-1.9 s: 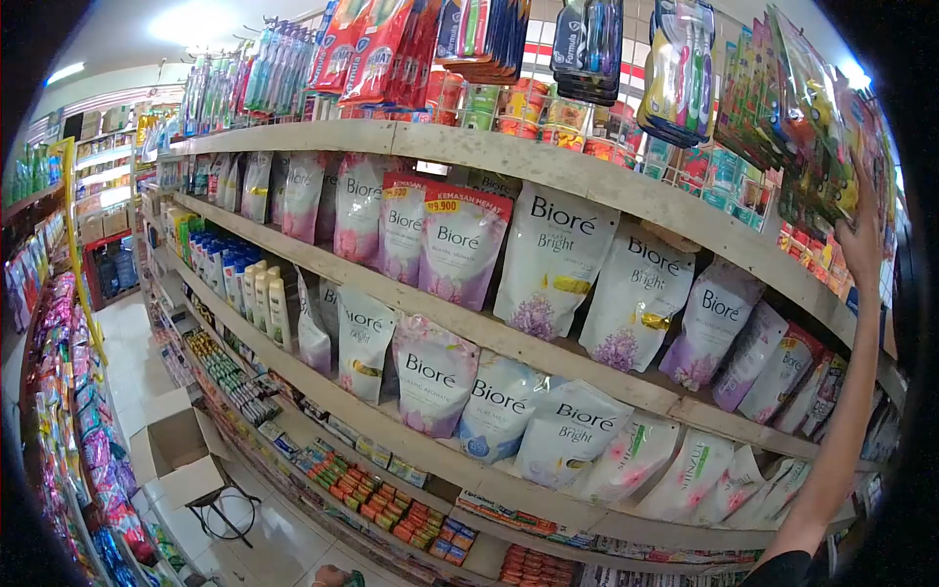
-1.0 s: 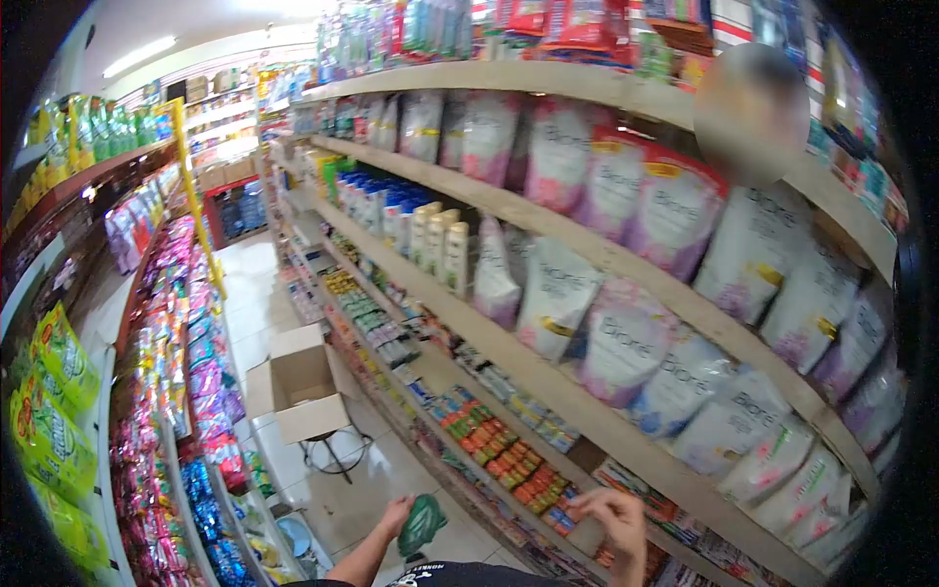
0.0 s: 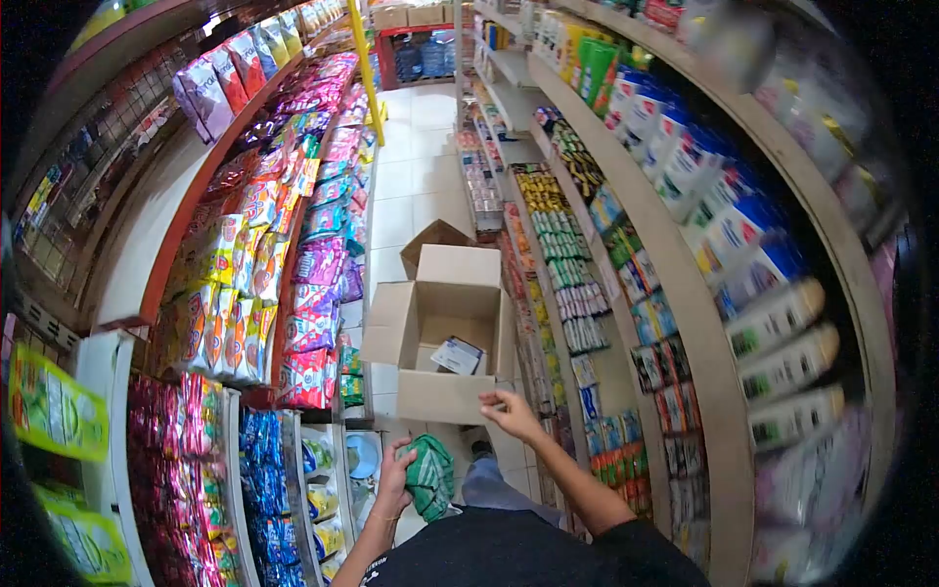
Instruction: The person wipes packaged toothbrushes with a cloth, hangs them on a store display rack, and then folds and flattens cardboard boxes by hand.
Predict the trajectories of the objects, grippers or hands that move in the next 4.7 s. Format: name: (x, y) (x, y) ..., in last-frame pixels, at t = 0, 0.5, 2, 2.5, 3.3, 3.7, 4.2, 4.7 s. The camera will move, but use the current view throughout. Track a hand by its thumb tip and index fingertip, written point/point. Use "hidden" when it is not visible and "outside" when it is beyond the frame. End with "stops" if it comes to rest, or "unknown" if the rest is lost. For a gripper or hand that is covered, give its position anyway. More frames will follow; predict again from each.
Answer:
green striped cloth: (428, 474) (445, 409) (444, 325) (380, 317) (408, 293) (410, 308) (411, 353) (403, 380)
green and orange junior toothbrush pack: (458, 355) (460, 347) (400, 345) (410, 367) (405, 330) (372, 317) (345, 330) (333, 345)
left hand: (417, 452)/(414, 442) (428, 402)/(431, 397) (367, 318)/(389, 315) (405, 347)/(404, 328) (358, 298)/(406, 287) (323, 295)/(367, 277) (292, 310)/(340, 289) (277, 325)/(320, 300)
right hand: (480, 411)/(481, 399) (443, 369)/(448, 348) (437, 330)/(431, 320) (404, 342)/(381, 309) (409, 336)/(405, 289) (408, 336)/(408, 303) (413, 384)/(401, 353) (408, 410)/(406, 382)

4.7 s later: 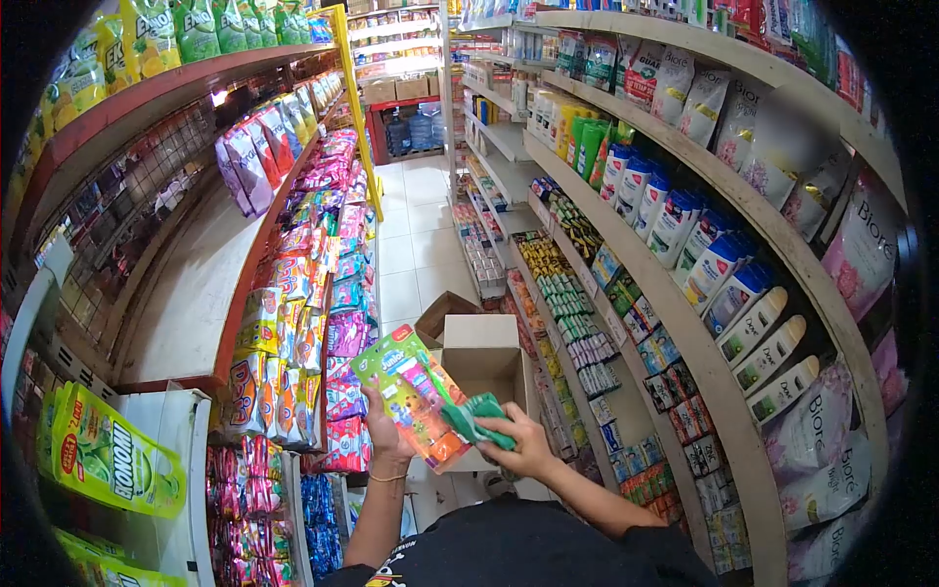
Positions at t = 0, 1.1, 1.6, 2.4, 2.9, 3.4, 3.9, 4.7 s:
green striped cloth: (478, 421) (573, 524) (648, 580) outside (711, 512) (618, 544) (641, 581) (666, 538)
green and orange junior toothbrush pack: (415, 399) (581, 489) (637, 574) (671, 551) (657, 561) (611, 481) (657, 503) (654, 517)
left hand: (365, 385)/(399, 362) (558, 472)/(584, 480) (624, 556)/(657, 539) (658, 540)/(687, 509) (656, 541)/(671, 531) (625, 491)/(622, 472) (593, 496)/(616, 467) (629, 511)/(680, 479)
right hand: (485, 445)/(482, 422) (565, 544)/(583, 512) outside/(659, 573) outside (704, 526)/(722, 510) (590, 571)/(630, 532) (663, 557)/(645, 537) (645, 564)/(670, 534)

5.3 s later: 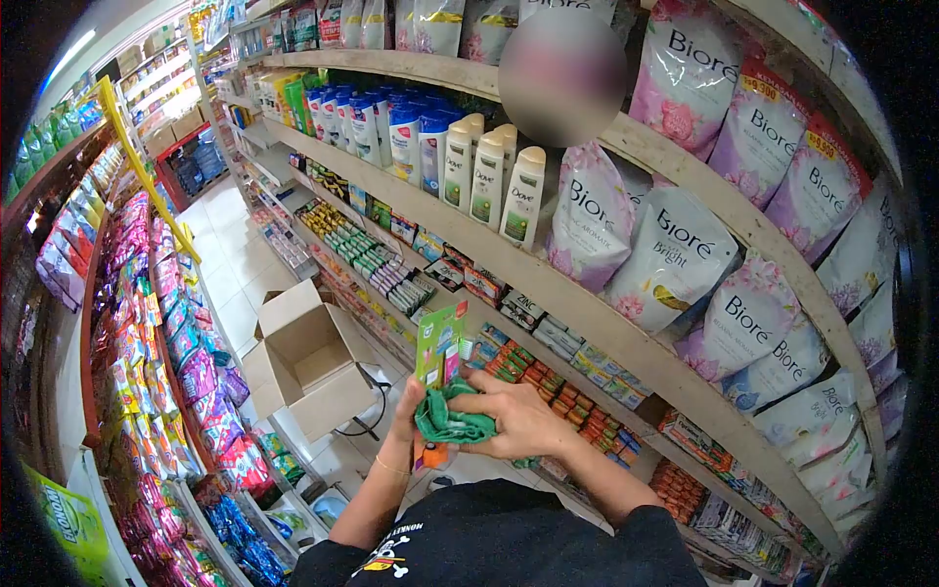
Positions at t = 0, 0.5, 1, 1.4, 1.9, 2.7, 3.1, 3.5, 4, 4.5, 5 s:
green striped cloth: (450, 417) (423, 457) (463, 398) (467, 357) (455, 379) (460, 386) (434, 425) (408, 448) (459, 424) (424, 421) (479, 385)
green and orange junior toothbrush pack: (437, 382) (386, 374) (436, 385) (466, 430) (446, 422) (427, 397) (396, 381) (391, 380) (387, 385) (429, 401) (435, 406)
left hand: (404, 380)/(458, 351) (343, 359)/(388, 339) (390, 372)/(453, 346) (441, 395)/(488, 394) (405, 394)/(451, 378) (381, 373)/(433, 344) (366, 367)/(423, 344) (358, 360)/(409, 344) (341, 369)/(411, 336) (407, 381)/(451, 371) (387, 373)/(433, 362)
right hand: (461, 446)/(451, 405) (448, 472)/(418, 449) (459, 424)/(469, 390) (468, 382)/(478, 350) (466, 396)/(476, 364) (459, 407)/(470, 381) (433, 449)/(437, 418) (430, 463)/(404, 439) (457, 444)/(454, 421) (429, 449)/(428, 420) (458, 388)/(468, 379)

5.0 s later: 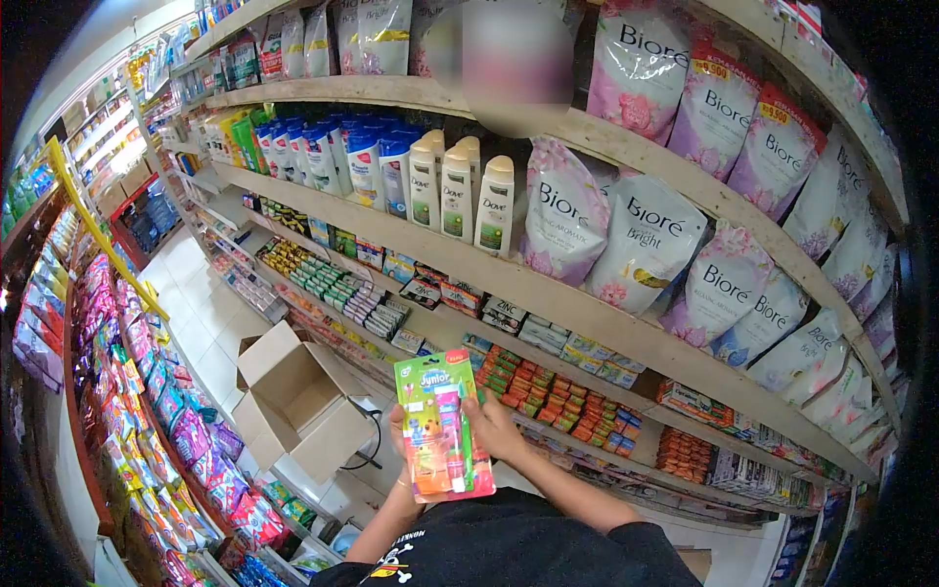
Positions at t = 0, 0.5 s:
left hand: (390, 404)/(432, 383) (406, 395)/(431, 379)
right hand: (463, 404)/(468, 393) (459, 468)/(446, 408)

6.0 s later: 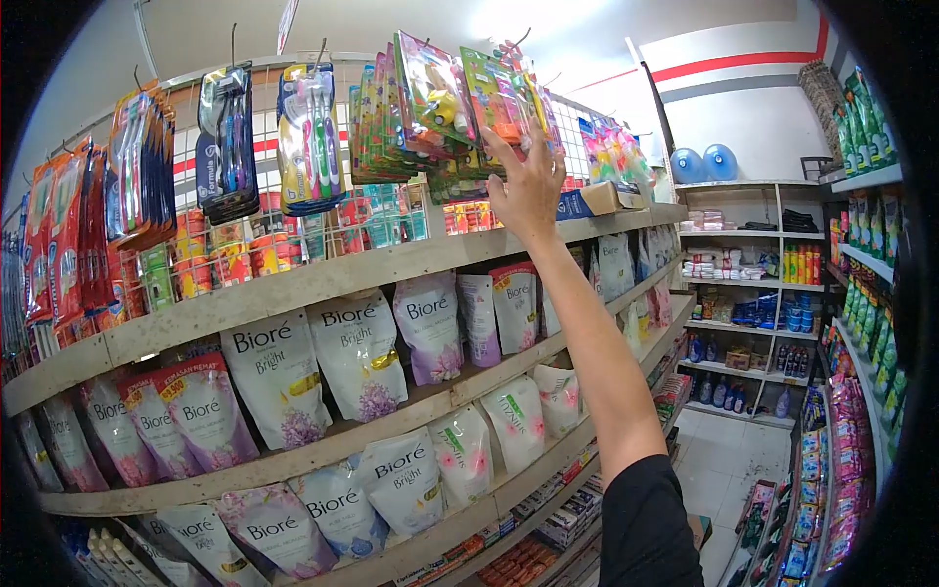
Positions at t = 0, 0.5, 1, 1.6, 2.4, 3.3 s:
small blue and tan cardboard box: (594, 201) (594, 201) (594, 201) (594, 201) (603, 200) (618, 202)

